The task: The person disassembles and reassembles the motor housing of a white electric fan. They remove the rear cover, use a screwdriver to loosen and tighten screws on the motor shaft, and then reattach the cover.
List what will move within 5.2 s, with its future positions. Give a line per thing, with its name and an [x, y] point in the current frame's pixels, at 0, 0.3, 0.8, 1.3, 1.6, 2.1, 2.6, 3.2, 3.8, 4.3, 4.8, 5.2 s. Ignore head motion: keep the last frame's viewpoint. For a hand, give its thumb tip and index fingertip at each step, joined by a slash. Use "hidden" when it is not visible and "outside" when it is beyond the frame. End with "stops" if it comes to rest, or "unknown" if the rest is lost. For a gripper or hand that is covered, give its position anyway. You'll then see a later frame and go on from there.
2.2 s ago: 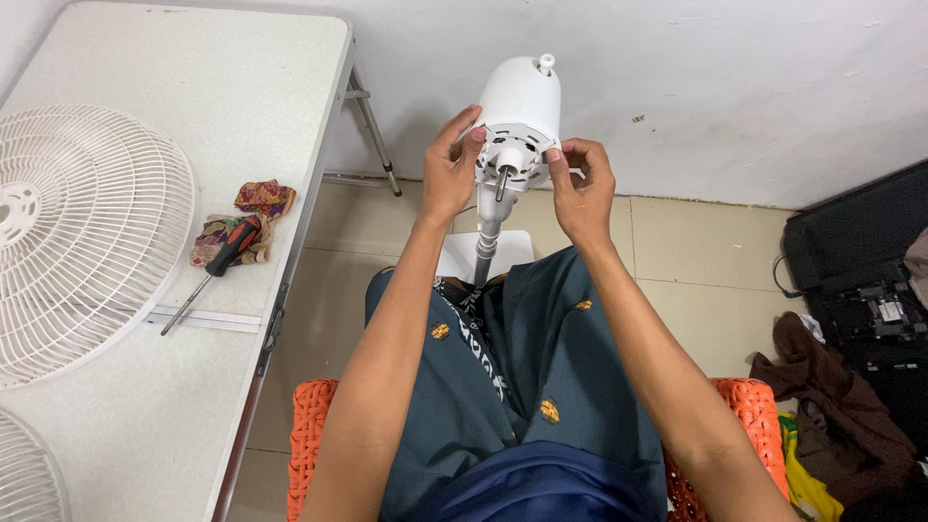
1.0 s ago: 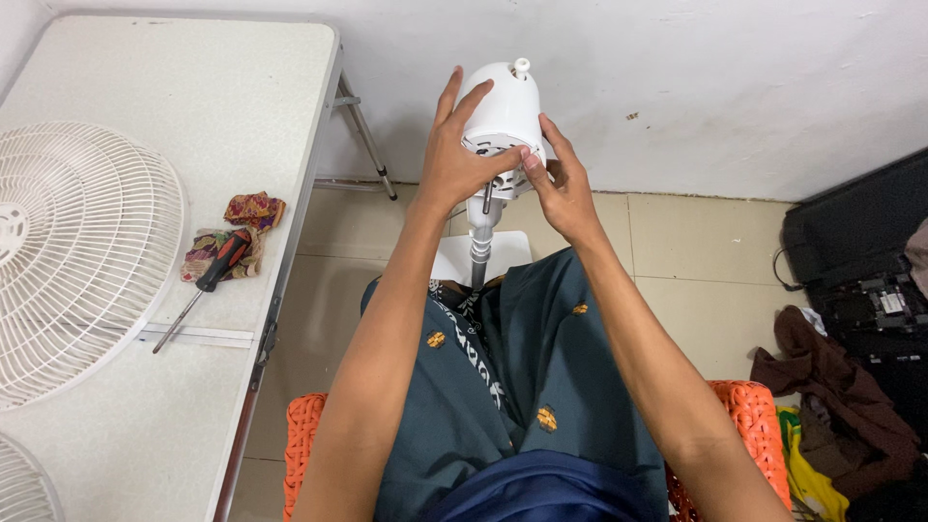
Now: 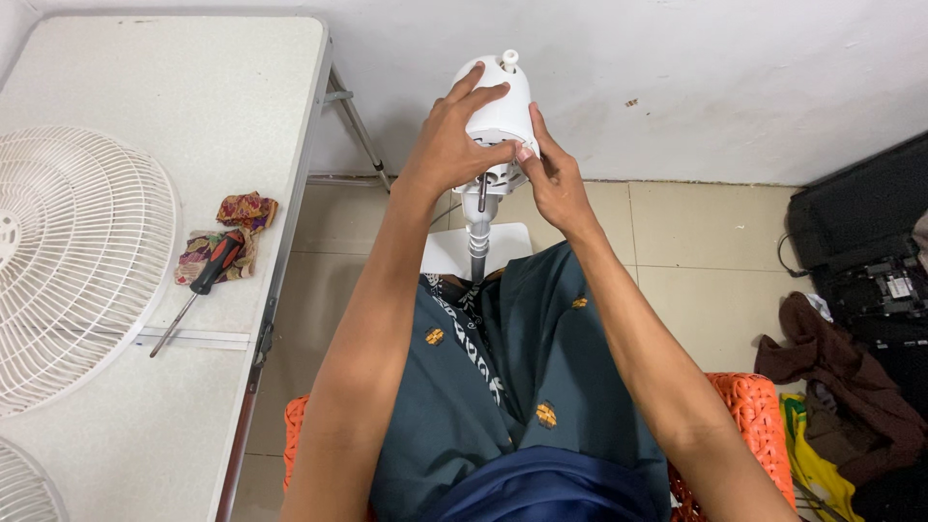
left hand: [514, 152]/[504, 91] [515, 152]/[500, 91] [517, 152]/[498, 94] [467, 157]/[459, 114] [468, 154]/[458, 120] [477, 155]/[468, 116] [482, 146]/[476, 118] [462, 164]/[445, 130] [507, 173]/[471, 83] [526, 166]/[490, 90] [522, 164]/[484, 80] [508, 156]/[463, 79]
right hand: [522, 152]/[533, 107] [518, 148]/[532, 104] [521, 151]/[528, 112] [524, 144]/[536, 84] [483, 151]/[482, 88] [493, 152]/[498, 79] [496, 149]/[499, 91] [536, 186]/[541, 144] [500, 192]/[504, 172] [495, 187]/[495, 170] [497, 186]/[495, 174] [496, 183]/[497, 164]

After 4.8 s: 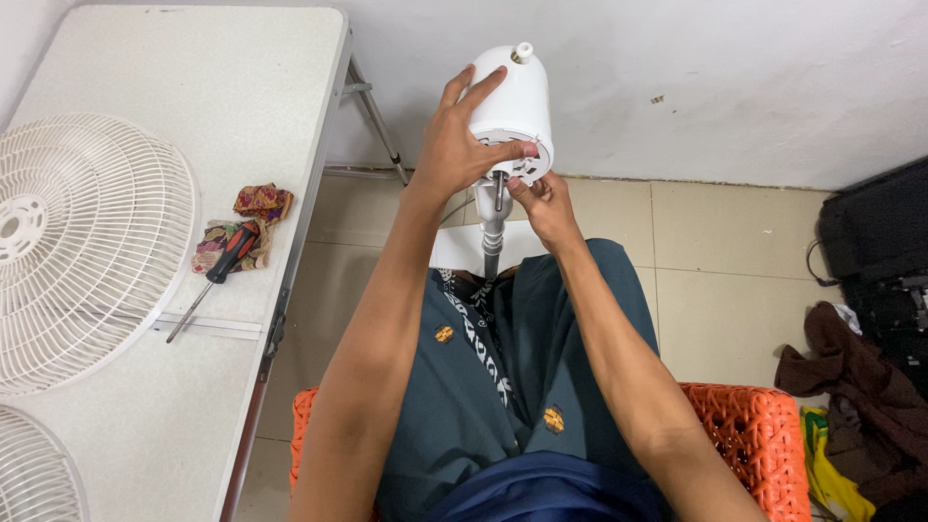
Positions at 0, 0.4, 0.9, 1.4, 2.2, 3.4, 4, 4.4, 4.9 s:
white fan motor housing on stand: [512, 112] [507, 107] [511, 101] [515, 104] [517, 106] [525, 115] [525, 116] [523, 118] [531, 118]
left hand: [536, 159]/[501, 73] [521, 150]/[480, 72] [492, 148]/[465, 91] [501, 134]/[471, 82] [504, 141]/[476, 91] [513, 183]/[487, 134] [512, 182]/[506, 153] [507, 183]/[502, 156] [515, 179]/[509, 158]
right hand: [510, 181]/[508, 169] [509, 177]/[511, 159] [491, 176]/[518, 141] [493, 173]/[515, 139] [491, 169]/[515, 137] [504, 146]/[518, 75] [507, 173]/[482, 110] [500, 175]/[487, 127] [509, 173]/[496, 125]

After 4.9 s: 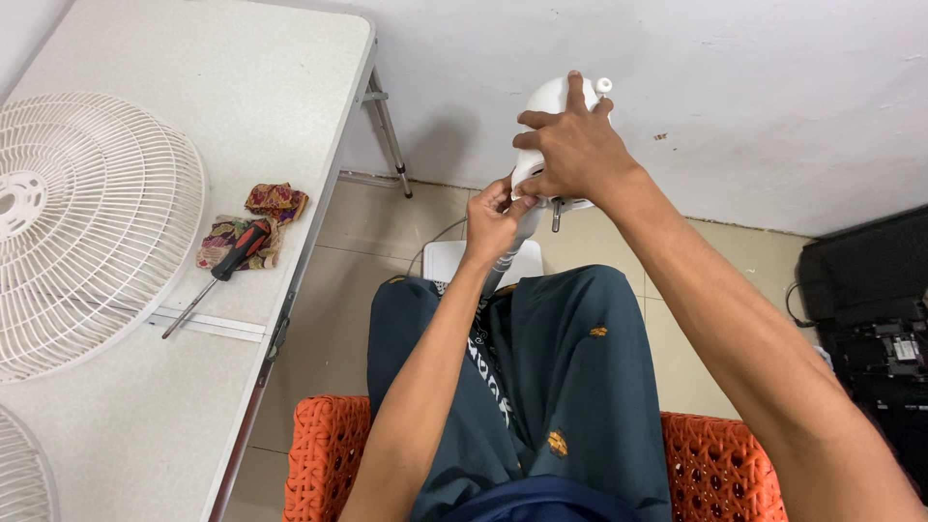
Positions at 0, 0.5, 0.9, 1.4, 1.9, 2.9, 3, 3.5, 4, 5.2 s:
white fan motor housing on stand: [557, 141] [556, 141] [551, 148] [553, 146] [553, 148] [559, 128] [556, 126] [547, 121] [538, 128] [528, 128]
left hand: [534, 199]/[528, 178] [536, 216]/[504, 116] [536, 226]/[503, 109] [540, 218]/[510, 108] [538, 222]/[504, 112] [553, 193]/[513, 112] [548, 186]/[510, 114] [532, 171]/[508, 118] [521, 146]/[491, 84] [512, 183]/[475, 94]
right hand: [531, 193]/[522, 145] [534, 203]/[515, 154] [540, 207]/[520, 169] [544, 206]/[511, 155] [546, 213]/[518, 154] [547, 173]/[529, 127] [543, 161]/[529, 122] [535, 111]/[549, 74] [530, 186]/[547, 158] [508, 188]/[515, 163]

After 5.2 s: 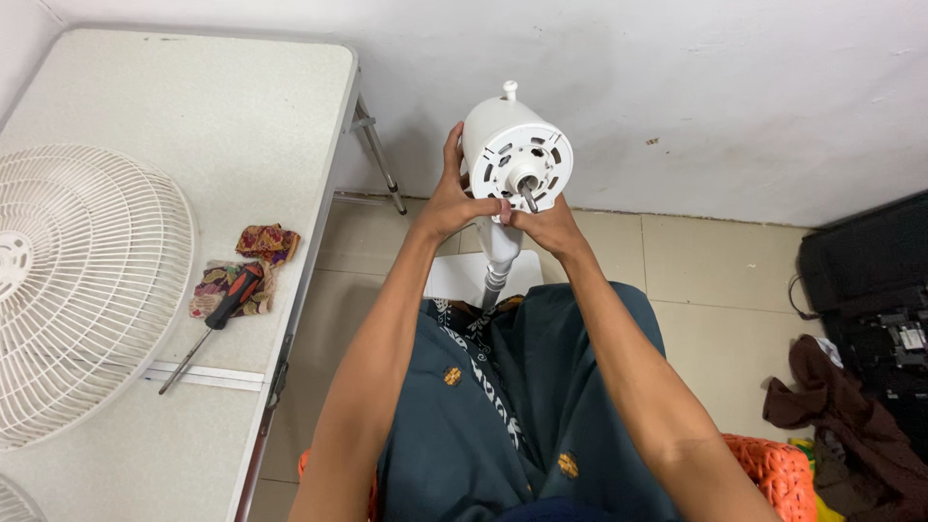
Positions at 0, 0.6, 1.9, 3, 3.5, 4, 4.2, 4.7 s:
left hand: [505, 211]/[459, 121] [506, 206]/[463, 120] [514, 217]/[462, 131] [521, 224]/[456, 138] [520, 228]/[459, 141] [505, 198]/[450, 129] [497, 200]/[448, 128] [499, 190]/[457, 129]
right hand: [501, 215]/[506, 187] [506, 215]/[508, 194] [518, 221]/[517, 193] [510, 214]/[524, 161] [508, 213]/[519, 182] [493, 236]/[503, 194] [495, 232]/[502, 193] [494, 228]/[506, 190]

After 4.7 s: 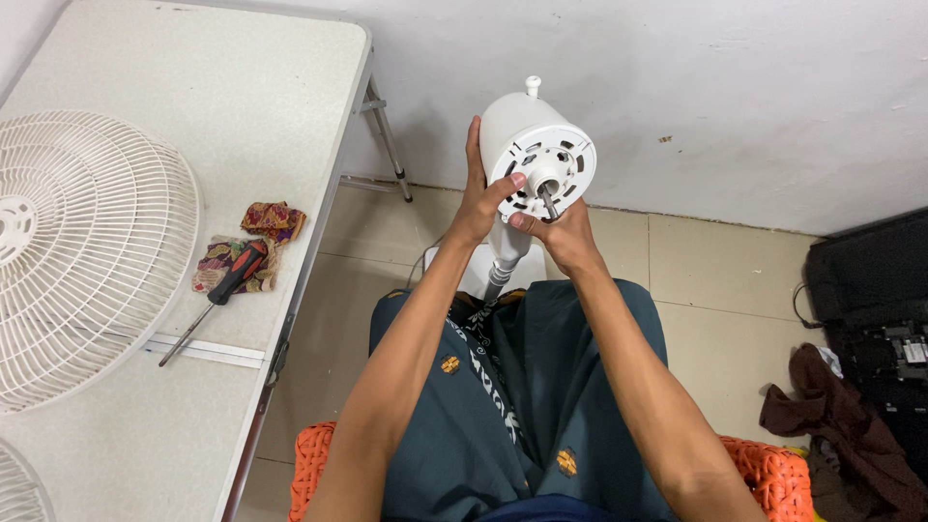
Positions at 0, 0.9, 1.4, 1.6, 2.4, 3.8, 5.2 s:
left hand: [518, 182]/[479, 119] [519, 173]/[475, 121] [525, 173]/[481, 120] [525, 174]/[481, 122] [484, 131]/[469, 104] [489, 108]/[474, 98] [483, 107]/[474, 96]
right hand: [510, 220]/[524, 183] [514, 214]/[552, 163] [513, 211]/[565, 172] [513, 210]/[565, 173] [511, 204]/[537, 171] [511, 190]/[534, 165] [507, 209]/[571, 160]

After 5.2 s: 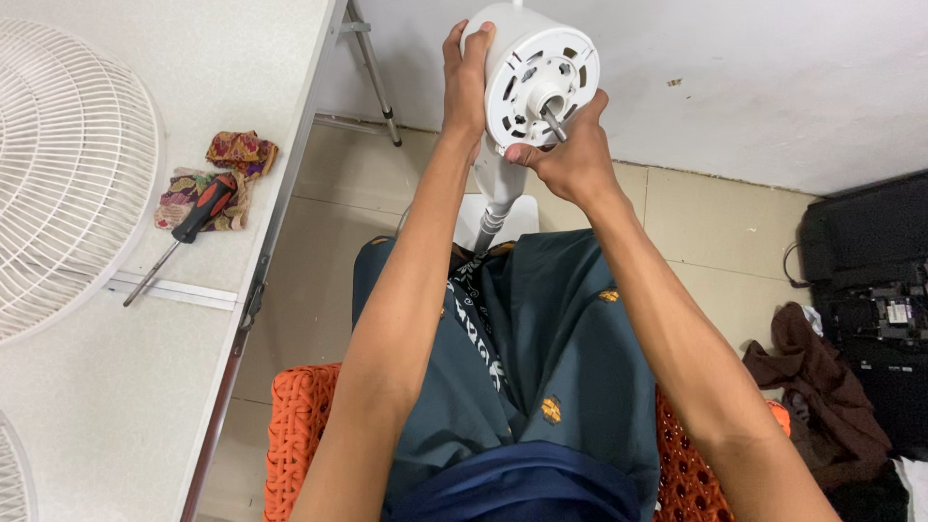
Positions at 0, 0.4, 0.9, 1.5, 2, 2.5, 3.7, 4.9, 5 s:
white fan motor housing on stand: [534, 75] [534, 72] [532, 75] [525, 71] [524, 72] [524, 71] [512, 84] [524, 66] [524, 66]
left hand: [481, 24]/[470, 14] [487, 27]/[467, 14] [488, 105]/[454, 58] [532, 159]/[447, 57] [525, 164]/[464, 64] [531, 164]/[461, 65] [512, 151]/[433, 59] [238, 231]/[239, 214] [229, 242]/[230, 228]
right hand: [504, 147]/[576, 92] [506, 151]/[596, 60] [539, 131]/[559, 21] [582, 63]/[575, 50] [581, 91]/[541, 88] [586, 84]/[545, 84] [553, 119]/[531, 116] [259, 215]/[231, 202] [240, 218]/[203, 202]

